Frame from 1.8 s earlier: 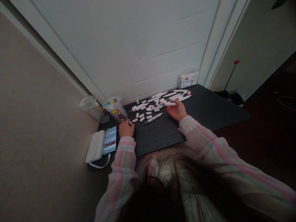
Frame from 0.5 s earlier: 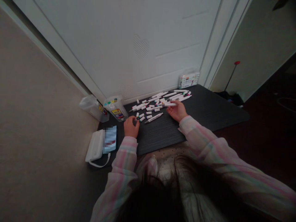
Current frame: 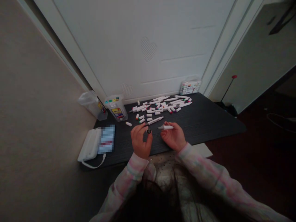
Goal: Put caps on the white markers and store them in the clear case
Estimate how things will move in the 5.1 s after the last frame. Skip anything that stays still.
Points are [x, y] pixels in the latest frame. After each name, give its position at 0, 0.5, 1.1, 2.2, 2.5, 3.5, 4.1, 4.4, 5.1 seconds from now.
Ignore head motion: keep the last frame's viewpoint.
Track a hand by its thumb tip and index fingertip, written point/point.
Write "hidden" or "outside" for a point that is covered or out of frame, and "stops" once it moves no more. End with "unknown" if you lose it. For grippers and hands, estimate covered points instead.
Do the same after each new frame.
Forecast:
white marker: [167, 128] [166, 129] [165, 130] [166, 133] [169, 134] [175, 131] [164, 123] [150, 120] [154, 120]
white cap with dark end: [149, 131] [145, 129] [147, 132] [154, 139] [163, 138] hidden [159, 131] [150, 128] [153, 128]
left hand: [150, 132]/[149, 128] [149, 130]/[147, 128] [147, 133]/[148, 131] [161, 138]/[161, 139] [161, 137]/[161, 139] [167, 128]/[169, 124] [163, 128]/[163, 124] [153, 127]/[153, 125] [155, 128]/[155, 128]
right hand: [168, 123]/[167, 123] [168, 124]/[168, 125] [167, 125]/[168, 127] [165, 127]/[166, 134] [166, 127]/[166, 135] unknown

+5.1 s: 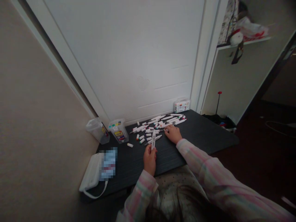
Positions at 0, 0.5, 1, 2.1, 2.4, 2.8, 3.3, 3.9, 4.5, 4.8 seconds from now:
left hand: [155, 148]/[155, 147] [156, 148]/[156, 148] [156, 147]/[154, 149] [158, 149]/[157, 152] stops
right hand: [164, 131]/[165, 130] [168, 128]/[169, 127] [167, 131]/[168, 130] [171, 123]/[170, 123] [174, 122]/[171, 121] [175, 121]/[172, 121] [169, 126]/[168, 125] [164, 133]/[165, 132] [168, 131]/[168, 129] [168, 130]/[169, 128]

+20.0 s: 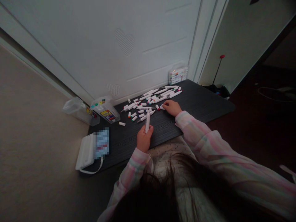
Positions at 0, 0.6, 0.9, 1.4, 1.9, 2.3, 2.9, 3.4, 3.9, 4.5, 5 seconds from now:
right hand: [163, 105]/[163, 107] [163, 105]/[163, 107] [161, 107]/[162, 107] [161, 109]/[162, 107] [161, 108]/[162, 106] [163, 102]/[162, 105] [162, 101]/[164, 106] [164, 101]/[164, 104] [163, 105]/[164, 106] [158, 111]/[156, 107] [160, 111]/[160, 109]

